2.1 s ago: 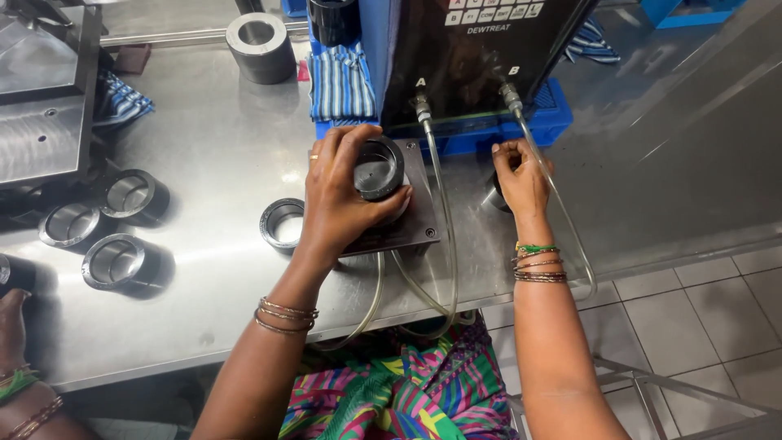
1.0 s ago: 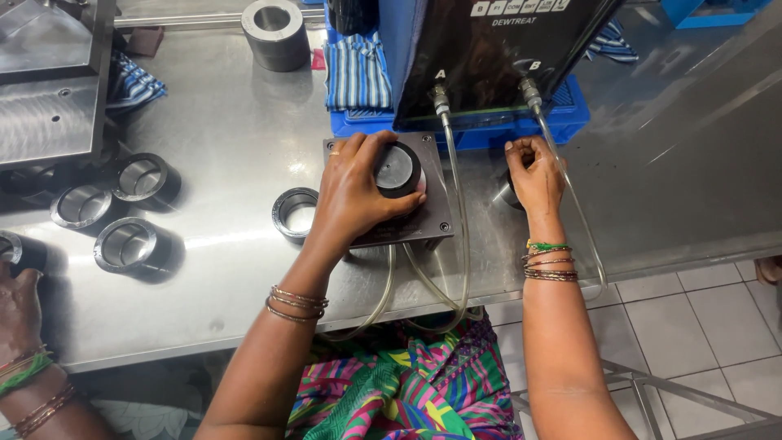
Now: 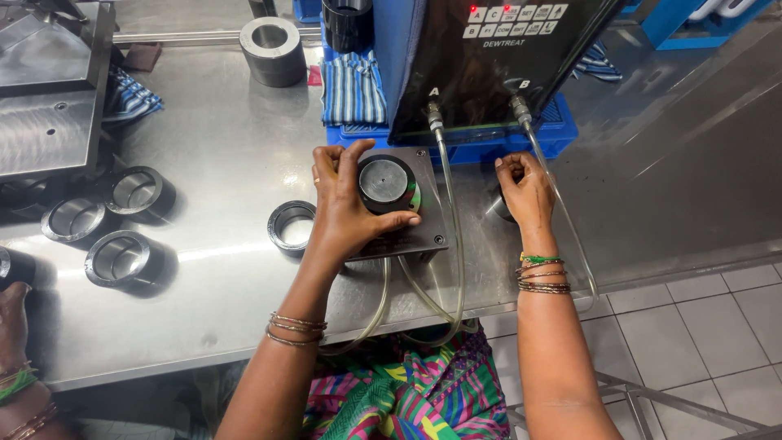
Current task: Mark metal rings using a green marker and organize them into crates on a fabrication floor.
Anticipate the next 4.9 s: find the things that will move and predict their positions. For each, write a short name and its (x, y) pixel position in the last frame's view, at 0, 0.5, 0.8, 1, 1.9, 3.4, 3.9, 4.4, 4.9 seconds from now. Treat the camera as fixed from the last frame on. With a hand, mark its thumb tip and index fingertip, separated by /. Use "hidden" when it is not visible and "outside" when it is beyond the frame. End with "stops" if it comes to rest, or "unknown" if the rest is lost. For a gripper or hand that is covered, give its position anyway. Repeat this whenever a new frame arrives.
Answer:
black metal ring: (384, 183) (389, 184) (391, 178) (406, 171) (533, 237) (518, 245) stops
black metal ring: (293, 227) (293, 227) (293, 227) (293, 227) (296, 230) (390, 175) (381, 183) stops
left hand: (421, 222)/(369, 142) (411, 214)/(392, 154) (415, 208)/(392, 150) (428, 202)/(405, 133) (321, 268)/(302, 235) (413, 204)/(392, 140) (400, 157)/(376, 111) (314, 119)/(360, 135) (371, 151)/(359, 137)
right hand: (499, 161)/(504, 165) (496, 160)/(503, 165) (496, 161)/(503, 166) (501, 159)/(505, 166) (514, 240)/(530, 239) (498, 187)/(510, 192) stops

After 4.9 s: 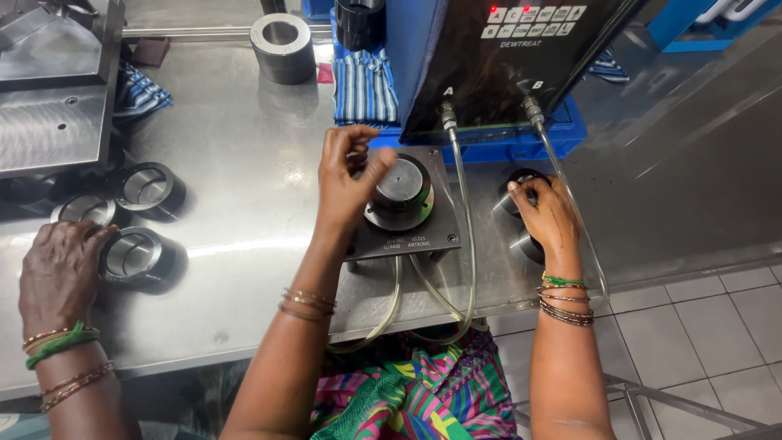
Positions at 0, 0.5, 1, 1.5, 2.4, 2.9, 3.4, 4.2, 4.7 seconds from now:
black metal ring: (398, 183) (403, 185) (402, 184) (413, 188) (487, 217) stops
black metal ring: (360, 15) (360, 15) (360, 15) (360, 15) (360, 15) (360, 15) outside (331, 48) (402, 169)
left hand: (390, 153)/(376, 138) (416, 222)/(409, 159) (422, 146)/(404, 118) (433, 199)/(432, 158) (507, 246)/(529, 225) (374, 41)/outside (379, 32)/outside (363, 76)/(325, 30) (418, 207)/(395, 130)

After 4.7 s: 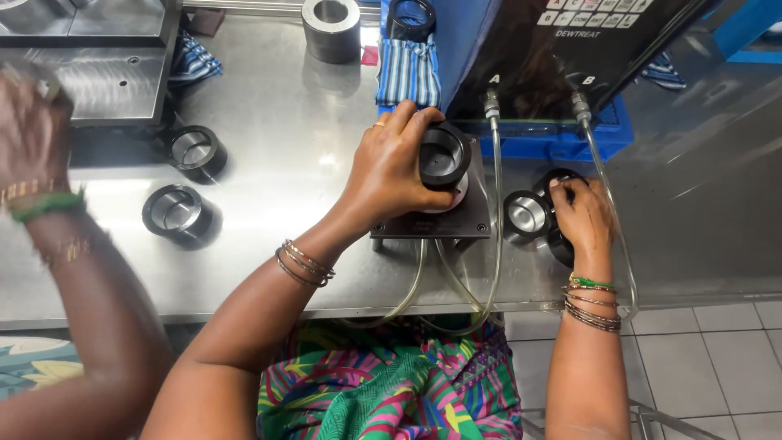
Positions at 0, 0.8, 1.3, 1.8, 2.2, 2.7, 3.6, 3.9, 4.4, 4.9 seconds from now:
black metal ring: (441, 156) (430, 172) stops
left hand: (452, 196)/(437, 116) (374, 117)/(379, 104) (341, 143)/(339, 142) unknown
right hand: (554, 183)/(562, 186) (552, 184)/(560, 187) (554, 185)/(562, 187) (555, 184)/(562, 185) (554, 188)/(561, 188) (552, 183)/(557, 190) (558, 166)/(553, 184) stops

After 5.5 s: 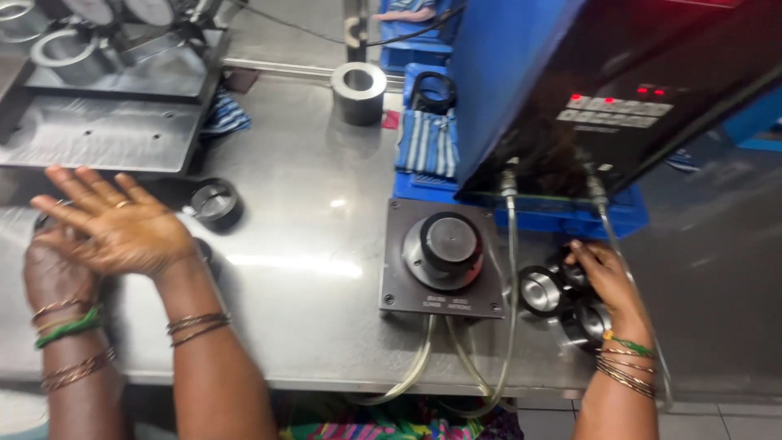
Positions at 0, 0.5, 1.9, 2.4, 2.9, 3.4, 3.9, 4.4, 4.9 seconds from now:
left hand: (54, 245)/(43, 198) (64, 245)/(62, 190) (93, 238)/(90, 184) (83, 244)/(83, 182) (76, 244)/(79, 184) (83, 238)/(84, 185) (81, 240)/(80, 188) (76, 239)/(77, 192) (81, 246)/(84, 194)
right hand: (576, 244)/(571, 260) (574, 243)/(569, 259) (574, 243)/(569, 259) (575, 242)/(569, 259) (574, 241)/(568, 259) (573, 242)/(568, 259) (599, 237)/(584, 241) (446, 286)/(459, 223) (428, 286)/(474, 212)

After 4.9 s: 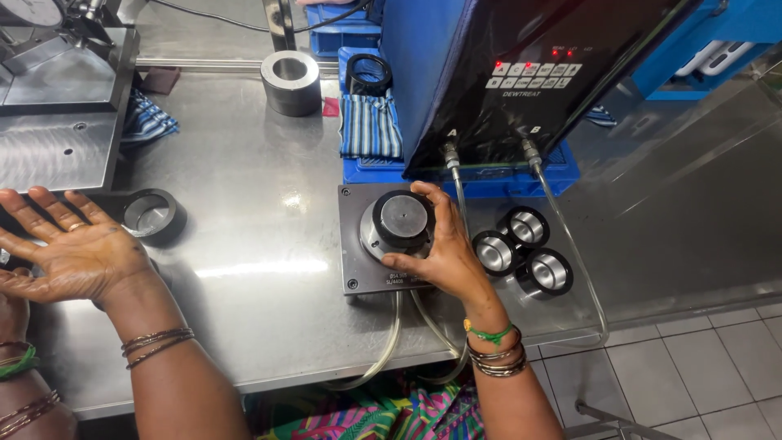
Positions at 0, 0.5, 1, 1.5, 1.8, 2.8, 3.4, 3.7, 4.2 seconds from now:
green marker with grey barrel: hidden (60, 232) (232, 179) (260, 184) (255, 186) (249, 185) (252, 186) (252, 185) (258, 186)
green marker cap: hidden (120, 229) (256, 235) (273, 238) stops
left hand: outside (26, 229)/(58, 204) (215, 180)/(256, 174) (247, 185)/(285, 181) (242, 184)/(280, 180) (235, 186)/(276, 182) (241, 190)/(279, 184) stops
right hand: (383, 261)/(418, 183) (382, 260)/(416, 195) (395, 258)/(415, 197) (382, 258)/(422, 190) (389, 260)/(420, 193) (384, 259)/(417, 199) (383, 260)/(415, 199) (383, 260)/(415, 200) (383, 264)/(423, 190)

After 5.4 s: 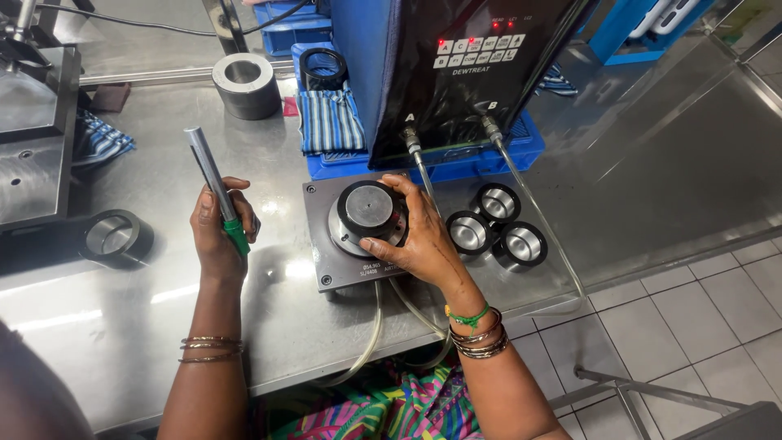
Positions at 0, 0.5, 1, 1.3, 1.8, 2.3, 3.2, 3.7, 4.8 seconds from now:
black metal ring: (369, 209) (370, 210) (371, 210) (370, 211) (371, 211) (369, 219) (369, 219) (384, 205) (410, 302)
green marker with grey barrel: (217, 189) (216, 190) (218, 190) (217, 192) (216, 192) (377, 267) (571, 249) (548, 263) (436, 275)
green marker cap: (241, 244) (240, 245) (241, 246) (241, 247) (241, 247) hidden hidden (241, 302) (241, 302)
left hand: (205, 193)/(246, 186) (204, 193)/(245, 188) (205, 194)/(245, 188) (204, 195)/(245, 188) (204, 195)/(244, 189) (352, 284)/(353, 254) (251, 292)/(250, 287) (412, 258)/(382, 187) (451, 341)/(435, 251)
right hand: (361, 247)/(386, 178) (360, 247)/(386, 180) (361, 248)/(387, 181) (361, 248)/(387, 180) (362, 249)/(388, 180) (391, 308)/(397, 233) (570, 230)/(552, 237) (538, 241)/(529, 237) (398, 269)/(416, 221)

